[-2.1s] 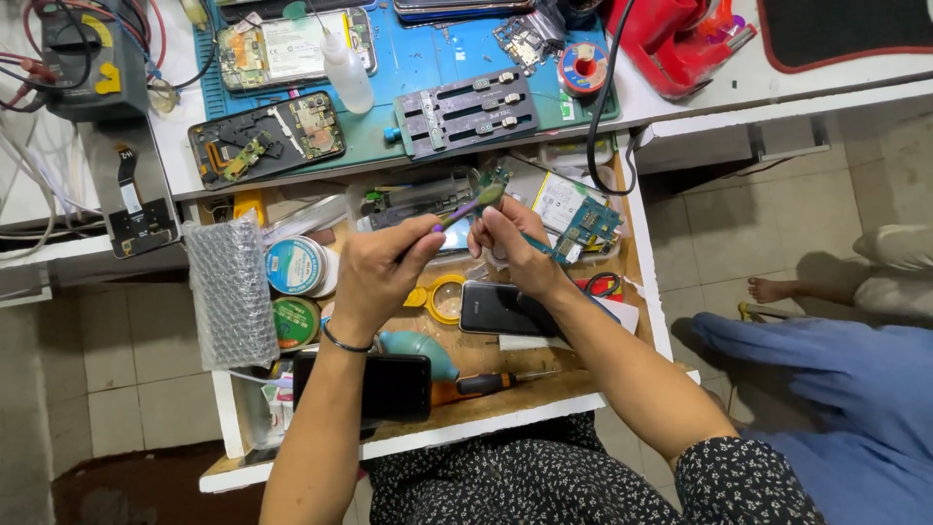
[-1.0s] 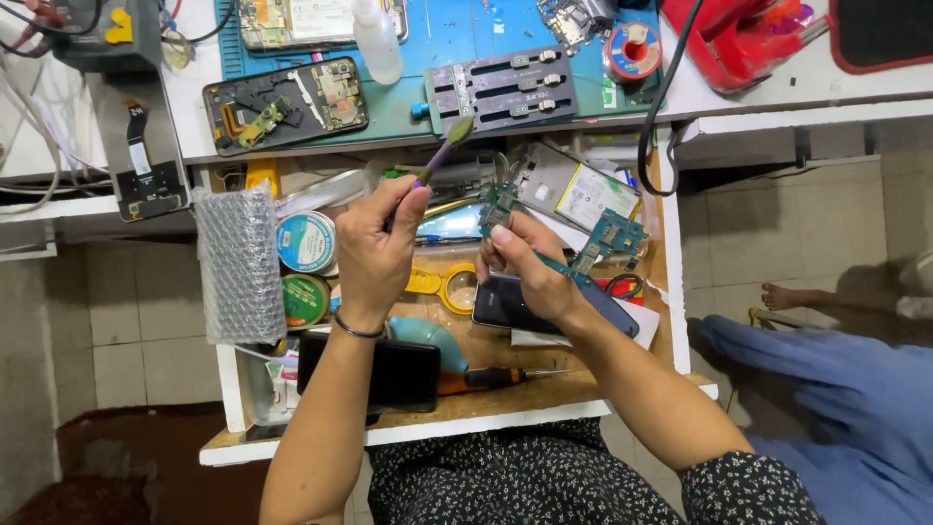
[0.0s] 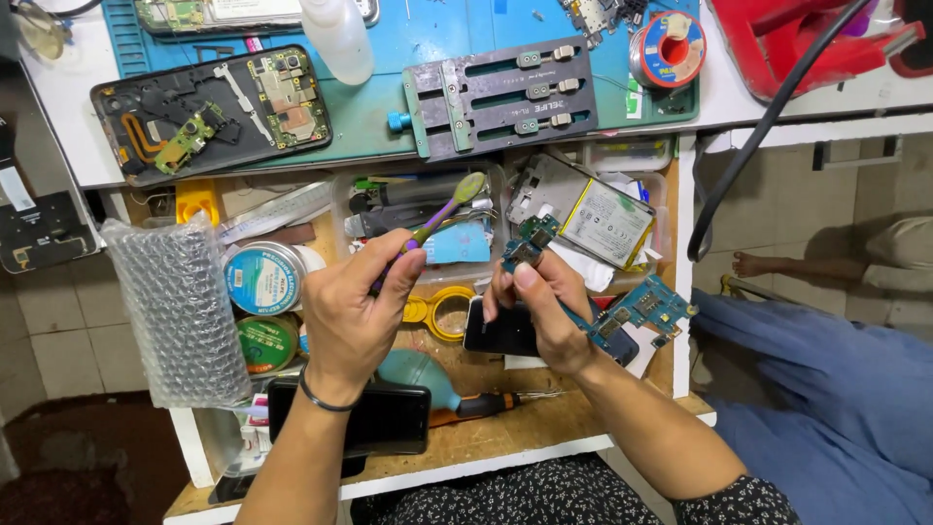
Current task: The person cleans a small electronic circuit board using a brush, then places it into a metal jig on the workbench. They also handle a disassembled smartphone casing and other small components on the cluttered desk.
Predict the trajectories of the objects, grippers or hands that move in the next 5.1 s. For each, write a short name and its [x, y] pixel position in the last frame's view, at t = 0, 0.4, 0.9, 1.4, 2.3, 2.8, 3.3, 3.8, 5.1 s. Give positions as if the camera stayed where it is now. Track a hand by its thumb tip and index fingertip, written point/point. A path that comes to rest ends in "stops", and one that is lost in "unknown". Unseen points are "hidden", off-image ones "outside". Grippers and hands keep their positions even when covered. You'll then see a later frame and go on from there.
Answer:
purple and green toothbrush: [430, 226] [432, 230] [444, 224] [412, 212] [416, 204] [475, 268] [393, 210] [428, 230] [404, 221]
long blue-green phone motherboard: [595, 312] [594, 306] [585, 305] [574, 303] [580, 309] [588, 299] [582, 295] [582, 293] [498, 340]
left hand: [418, 252]/[422, 246] [423, 251]/[425, 246] [428, 254]/[423, 255] [400, 242]/[398, 236] [412, 237]/[409, 227] [475, 289]/[470, 272] [389, 244]/[392, 231] [421, 254]/[416, 250] [444, 280]/[411, 290]
right hand: [522, 269]/[504, 289] [525, 266]/[504, 286] [508, 266]/[494, 289] [504, 264]/[491, 286] [507, 266]/[492, 288] [516, 255]/[499, 278] [507, 260]/[494, 281] [511, 258]/[498, 277] [461, 280]/[457, 274]

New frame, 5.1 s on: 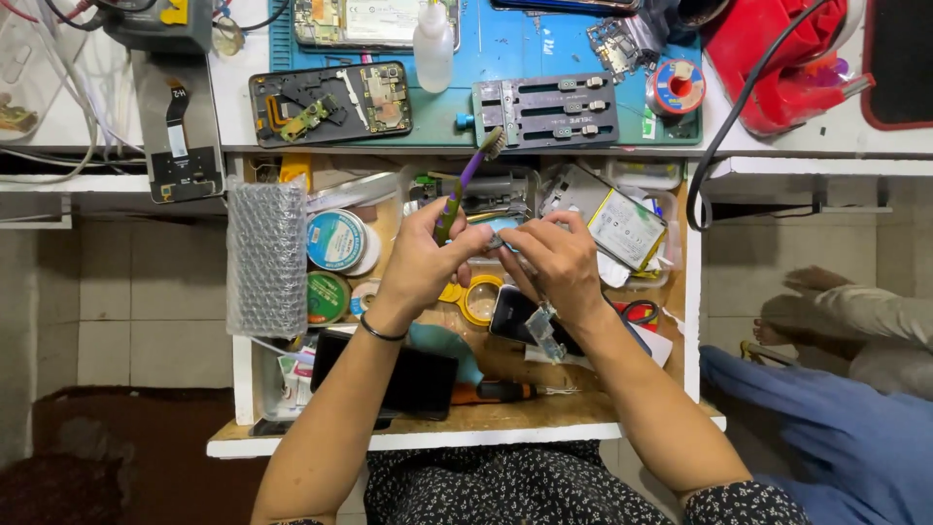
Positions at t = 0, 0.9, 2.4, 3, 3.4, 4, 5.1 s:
purple and green toothbrush: [465, 181] [508, 226] [481, 195] [490, 249] [482, 202] [499, 233] [480, 193]
long blue-green phone motherboard: [528, 292] [553, 266] [551, 267] [552, 270] [545, 267] [548, 264] [527, 253]
left hand: [490, 231]/[462, 240] [495, 238]/[495, 232] [471, 217]/[471, 218] [473, 259]/[479, 248] [469, 219]/[469, 215] [480, 246]/[484, 234] [510, 233]/[494, 211]
right hand: [501, 243]/[499, 237] [568, 212]/[534, 207] [564, 222]/[537, 217] [565, 221]/[531, 213] [555, 222]/[524, 215] [552, 217]/[523, 232] [535, 239]/[517, 273]

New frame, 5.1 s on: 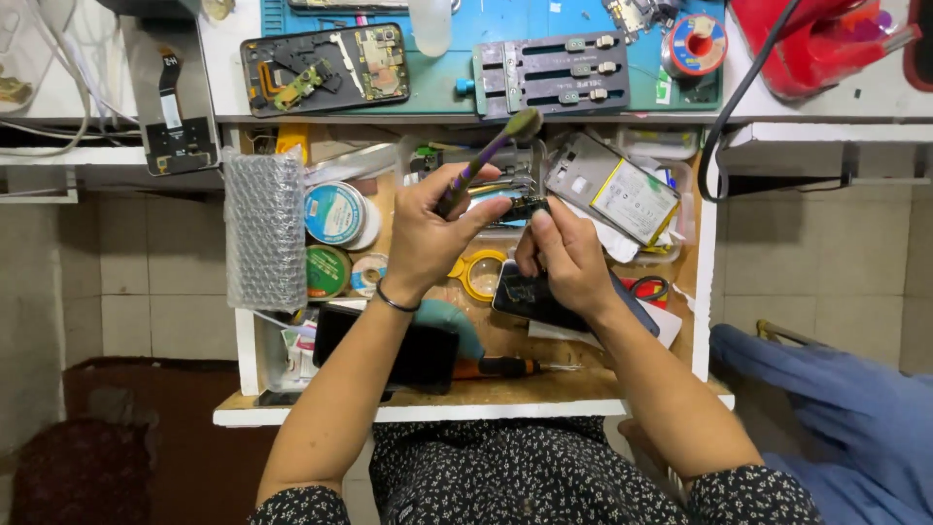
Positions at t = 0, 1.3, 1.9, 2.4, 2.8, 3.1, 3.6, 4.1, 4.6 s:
purple and green toothbrush: [478, 162] [528, 260] [542, 304] [549, 313] [545, 316] [552, 314] [537, 317] [486, 191] [485, 193]
long blue-green phone motherboard: [528, 226] [546, 232] [542, 243] [547, 248] [546, 250] [548, 251] [555, 239] [528, 240] [527, 235]
left hand: [510, 205]/[493, 181] [515, 217]/[520, 210] [518, 245]/[522, 237] [512, 262]/[533, 239] [509, 261]/[528, 243] [509, 261]/[534, 240] [519, 280]/[522, 258] [503, 207]/[502, 213] [510, 208]/[508, 210]
right hand: [536, 211]/[517, 247] [546, 226]/[520, 240] [536, 244]/[524, 236] [541, 255]/[529, 230] [542, 260]/[529, 229] [548, 264]/[531, 231] [551, 247]/[532, 221] [540, 222]/[513, 252] [536, 216]/[513, 253]

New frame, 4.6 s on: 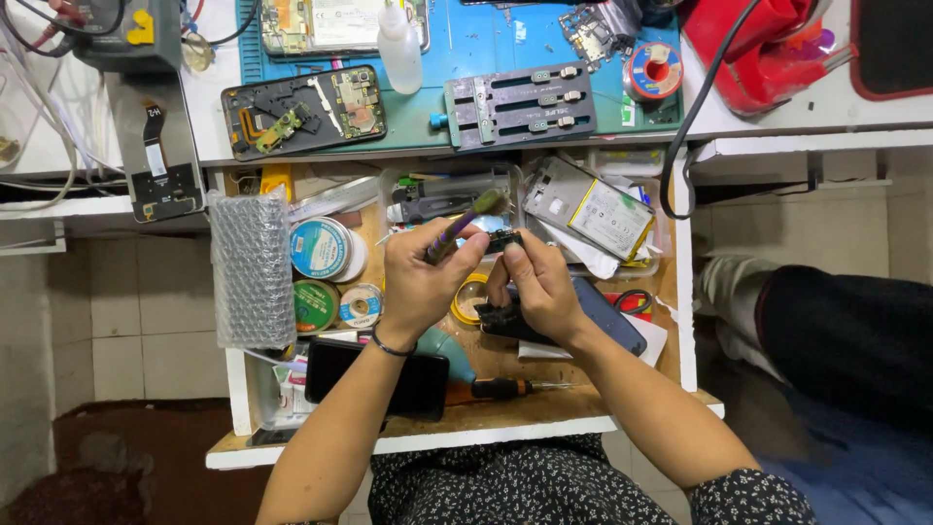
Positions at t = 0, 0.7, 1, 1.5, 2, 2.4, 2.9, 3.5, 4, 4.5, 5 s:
purple and green toothbrush: [461, 225] [423, 199] [429, 246] [414, 278] [424, 271] [485, 251] [526, 252] [544, 228] [560, 234] [549, 234] [519, 219]
long blue-green phone motherboard: [504, 262] [496, 246] [521, 252] outside [900, 120] stops
left hand: [486, 237]/[484, 240] [449, 204]/[452, 211] [453, 226]/[435, 195] [436, 253]/[414, 219] [428, 245]/[427, 226] [476, 281]/[454, 261] [491, 276]/[487, 273] [519, 291]/[476, 302] [517, 301]/[488, 290] [476, 277]/[479, 261] [291, 143]/[273, 134]
right hand: [511, 244]/[492, 280] [502, 232]/[475, 226] [519, 236]/[499, 245] outside outside outside/[914, 320] [503, 271]/[462, 219] [536, 241]/[497, 263] [526, 244]/[529, 277] [525, 239]/[493, 237] [500, 237]/[488, 233]

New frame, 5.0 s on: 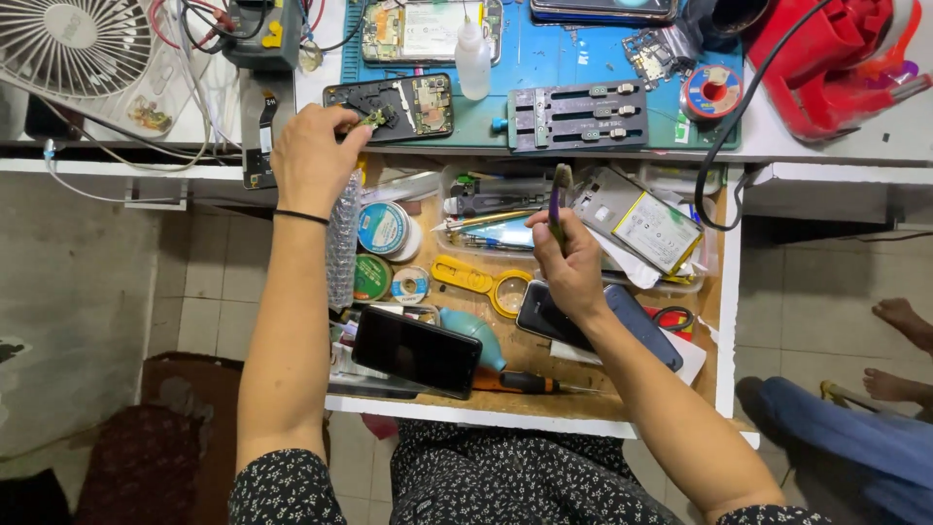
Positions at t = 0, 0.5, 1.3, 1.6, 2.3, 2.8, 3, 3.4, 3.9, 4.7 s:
purple and green toothbrush: [557, 213] [537, 216] [584, 189] [597, 185] [597, 199] [591, 207] [591, 210] [604, 203] stops
small olive-green circuit board: [367, 121] [343, 118] [488, 161] [531, 217] [526, 208] [523, 211] [524, 209] [534, 203] [532, 208] [543, 212]
left hand: [369, 132]/[356, 124] [363, 119]/[355, 121] [479, 180]/[481, 168] [517, 232]/[524, 224] [498, 203]/[507, 190] [502, 203]/[512, 213] [515, 218]/[518, 218] [508, 208]/[486, 147] [511, 211]/[511, 180] [519, 220]/[523, 195]
right hand: [537, 228]/[527, 224] [531, 240]/[531, 228] [558, 214]/[548, 226] [560, 215]/[557, 221] [551, 220]/[556, 228] [545, 229]/[544, 230] [547, 228]/[544, 229] [560, 218]/[557, 224] [558, 221]/[561, 223] [568, 215]/[561, 228]

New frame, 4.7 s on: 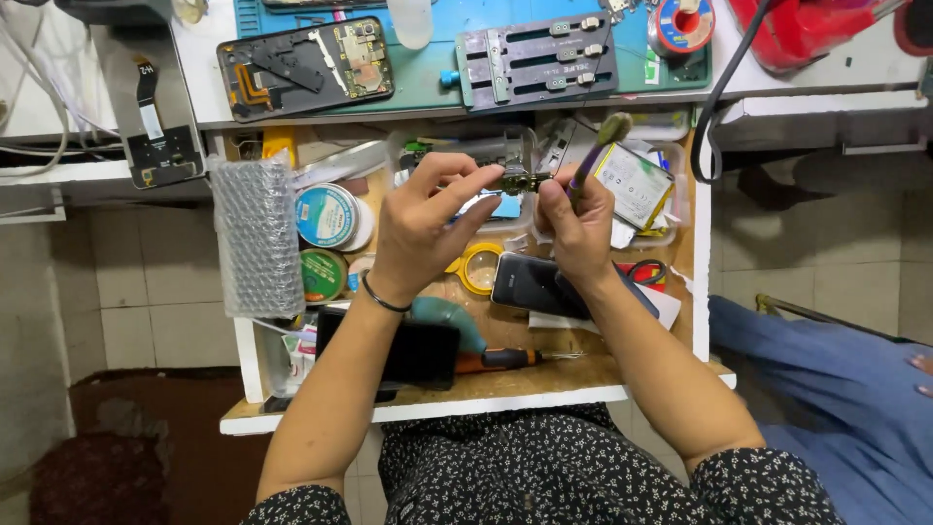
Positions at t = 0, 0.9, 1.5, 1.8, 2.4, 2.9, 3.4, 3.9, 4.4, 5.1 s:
purple and green toothbrush: [589, 159] [595, 160] [595, 162] [593, 162] [584, 158] [576, 160] [547, 172] [526, 287] [550, 344] [550, 344]
small olive-green circuit board: [518, 181] [516, 187] [518, 184] [517, 186] [505, 183] [501, 175] [435, 157] [391, 152] [453, 162] [495, 164]
left hand: [496, 196]/[500, 167] [498, 203]/[503, 176] [497, 199]/[503, 173] [507, 208]/[505, 174] [503, 203]/[501, 174] [497, 197]/[499, 164] [441, 166]/[424, 139] [405, 163]/[374, 135] [455, 175]/[446, 150] [488, 180]/[485, 155]
right hand: [546, 180]/[539, 196] [556, 180]/[548, 206] [551, 180]/[544, 198] [548, 179]/[540, 195] [546, 180]/[529, 178] [545, 183]/[524, 175] [548, 189]/[545, 167] [542, 299]/[534, 284] [582, 174]/[589, 128] [577, 138]/[611, 75]

